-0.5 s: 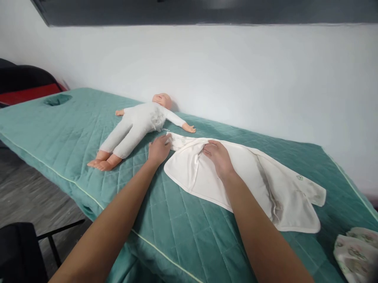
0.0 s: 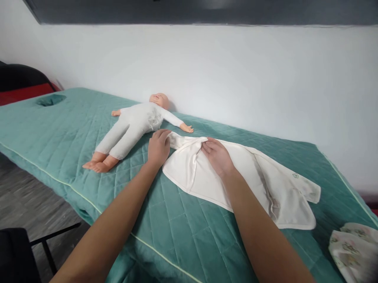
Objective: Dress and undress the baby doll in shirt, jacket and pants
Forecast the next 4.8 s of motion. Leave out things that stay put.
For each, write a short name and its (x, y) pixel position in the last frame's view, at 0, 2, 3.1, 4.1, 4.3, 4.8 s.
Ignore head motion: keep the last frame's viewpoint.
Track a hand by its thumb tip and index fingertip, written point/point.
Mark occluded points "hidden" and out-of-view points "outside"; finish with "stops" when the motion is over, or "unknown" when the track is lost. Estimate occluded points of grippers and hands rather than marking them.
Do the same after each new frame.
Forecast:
baby doll with white cloth body: (137, 122) (177, 131) (233, 173) (251, 180) (247, 179) (248, 177)
white printed baby shirt: (241, 178) (229, 176) (230, 179) (215, 175) (213, 174) (215, 169)
left hand: (167, 139)/(172, 132) (166, 119)/(177, 125) (200, 150)/(199, 148) (189, 140)/(190, 142) (198, 145)/(199, 147) (188, 146)/(184, 147)

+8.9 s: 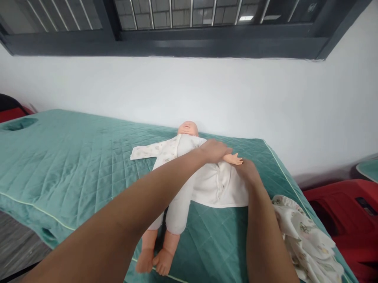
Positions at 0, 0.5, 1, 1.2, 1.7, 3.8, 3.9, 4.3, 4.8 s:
baby doll with white cloth body: (180, 169) (181, 166) (178, 170) (179, 171) (179, 172) (179, 172) (179, 175) (183, 165) (183, 161)
white printed baby shirt: (200, 169) (196, 158) (190, 160) (188, 161) (183, 160) (179, 165) (180, 165) (187, 154) (192, 154)
left hand: (222, 156)/(224, 156) (224, 163)/(221, 164) (198, 150)/(197, 149) (196, 139)/(196, 143) (187, 134)/(192, 131) (150, 174)/(154, 168) (157, 162)/(164, 162) (174, 142)/(183, 144) (152, 137)/(160, 134)
right hand: (231, 162)/(234, 163) (242, 146)/(236, 151) (199, 171)/(196, 147) (193, 173)/(189, 150) (191, 176)/(185, 155) unknown

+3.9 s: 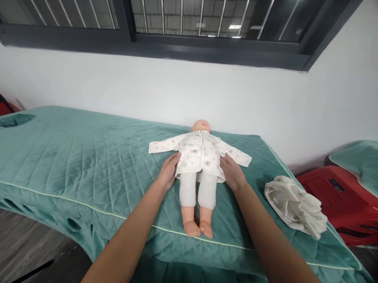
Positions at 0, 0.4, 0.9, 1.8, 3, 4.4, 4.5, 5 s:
baby doll with white cloth body: (200, 164) (202, 155) (205, 150) stops
white printed baby shirt: (200, 155) (202, 147) (204, 148) (204, 146) (203, 146) (203, 149) (204, 149) (210, 163)
white printed baby pants: (295, 204) (295, 204) (295, 204) (295, 204) (295, 204) (295, 204) (291, 207) (250, 223)
left hand: (181, 153)/(184, 153) (191, 137)/(197, 139) (167, 132)/(173, 131) (156, 137)/(150, 134) unknown
right hand: (224, 153)/(217, 152) (217, 141)/(212, 139) (230, 141)/(226, 141) (245, 146)/(252, 142) (237, 165)/(242, 165) (278, 178)/(278, 173) (277, 183)/(280, 182) (267, 205)/(271, 196)

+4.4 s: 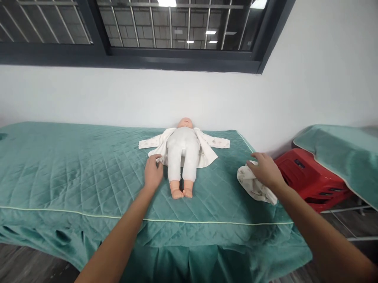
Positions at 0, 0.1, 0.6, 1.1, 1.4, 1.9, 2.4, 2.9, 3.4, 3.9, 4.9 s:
white printed baby pants: (256, 184) (258, 184) (205, 191) (182, 249) hidden (167, 244) (174, 202) (170, 191) (177, 192) (179, 207) (179, 209)
left hand: (160, 163)/(163, 155) (162, 162)/(165, 154) (212, 165)/(212, 155) (176, 142)/(166, 129) (161, 136)/(157, 127) (183, 195)/(189, 179) (181, 190)/(185, 187) (164, 165)/(174, 153) (179, 183)/(188, 168) (186, 185)/(186, 188) (190, 191)/(191, 187)
right hand: (245, 162)/(246, 158) (246, 166)/(249, 166) (216, 176)/(221, 170) (183, 154)/(202, 145) unknown

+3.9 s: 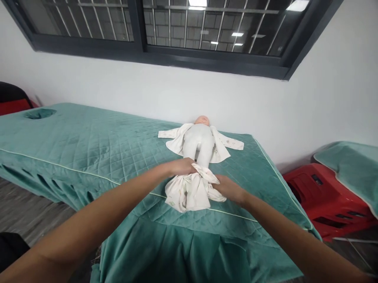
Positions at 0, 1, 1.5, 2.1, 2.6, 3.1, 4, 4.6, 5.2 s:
white printed baby pants: (193, 189) (191, 192) (196, 177) (198, 166) (200, 157) (198, 159) (195, 155) stops
left hand: (201, 173)/(200, 176) (204, 177)/(204, 175) (206, 160)/(207, 156) (206, 146)/(206, 144) (205, 139)/(207, 136) (201, 145)/(200, 142) (200, 148)/(201, 144) (199, 146)/(200, 139) (197, 145)/(198, 141)

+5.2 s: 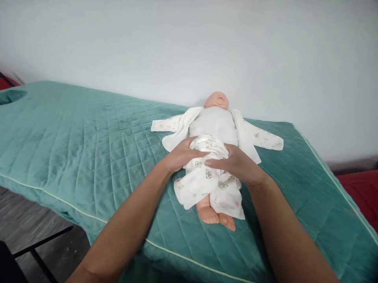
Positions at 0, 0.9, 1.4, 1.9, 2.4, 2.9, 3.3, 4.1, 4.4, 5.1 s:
white printed baby pants: (209, 175) (211, 175) (211, 178) (225, 210) (226, 222) (205, 214) (204, 203) (207, 203) (210, 205) (205, 189)
left hand: (211, 154)/(212, 142) (208, 156)/(211, 144) (210, 159)/(210, 146) (231, 204)/(223, 196) (214, 242)/(209, 217) (184, 214)/(179, 216) (182, 191)/(179, 193) (187, 209)/(183, 202) (190, 204)/(193, 198) unknown

